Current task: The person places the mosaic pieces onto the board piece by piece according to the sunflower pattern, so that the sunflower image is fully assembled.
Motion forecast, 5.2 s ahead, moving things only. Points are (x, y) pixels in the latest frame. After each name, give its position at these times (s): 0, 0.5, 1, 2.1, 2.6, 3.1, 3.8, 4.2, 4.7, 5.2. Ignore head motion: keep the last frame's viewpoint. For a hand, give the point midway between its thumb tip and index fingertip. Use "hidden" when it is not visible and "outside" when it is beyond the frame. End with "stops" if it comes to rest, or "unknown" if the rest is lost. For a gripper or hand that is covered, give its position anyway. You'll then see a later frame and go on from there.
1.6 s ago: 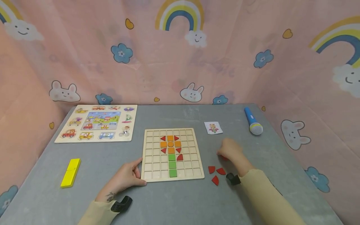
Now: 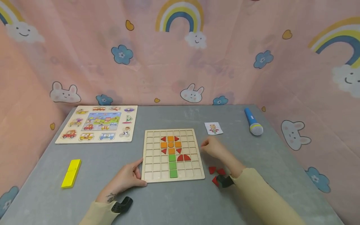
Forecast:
red quarter-circle tile: (226, 157) (225, 158) (204, 154) (179, 165) stops
red quarter-circle tile: (212, 169) (212, 169) (212, 169) (212, 169) (212, 169) (212, 169) (204, 154) (174, 142) (163, 148) (163, 157)
right hand: (207, 149) (233, 160) (208, 153) (186, 163) (187, 162) (214, 162) (204, 154) (177, 146) (167, 152) (169, 155)

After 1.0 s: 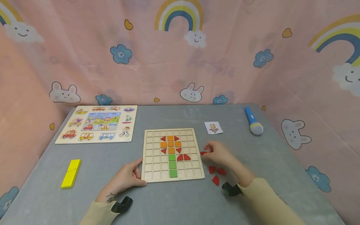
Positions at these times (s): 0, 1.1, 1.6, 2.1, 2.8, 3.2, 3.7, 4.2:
red quarter-circle tile: (204, 154) (179, 165) stops
red quarter-circle tile: (212, 169) (212, 169) (212, 169) (212, 169) (204, 154) (173, 141) (163, 148) (162, 157)
right hand: (208, 152) (185, 163) (187, 162) (214, 162) (204, 153) (176, 146) (167, 152) (168, 154)

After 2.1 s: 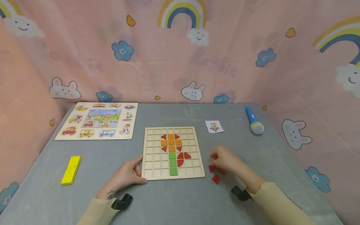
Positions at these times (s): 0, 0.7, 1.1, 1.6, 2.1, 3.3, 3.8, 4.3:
red quarter-circle tile: (212, 168) (205, 153) (174, 140) (164, 146) (163, 155) stops
red quarter-circle tile: (222, 171) (222, 171) (222, 171) (222, 171) (222, 171) hidden hidden (213, 161)
right hand: (214, 161) (204, 152) (177, 145) (167, 150) (169, 153) (183, 150) (223, 167) (217, 163)

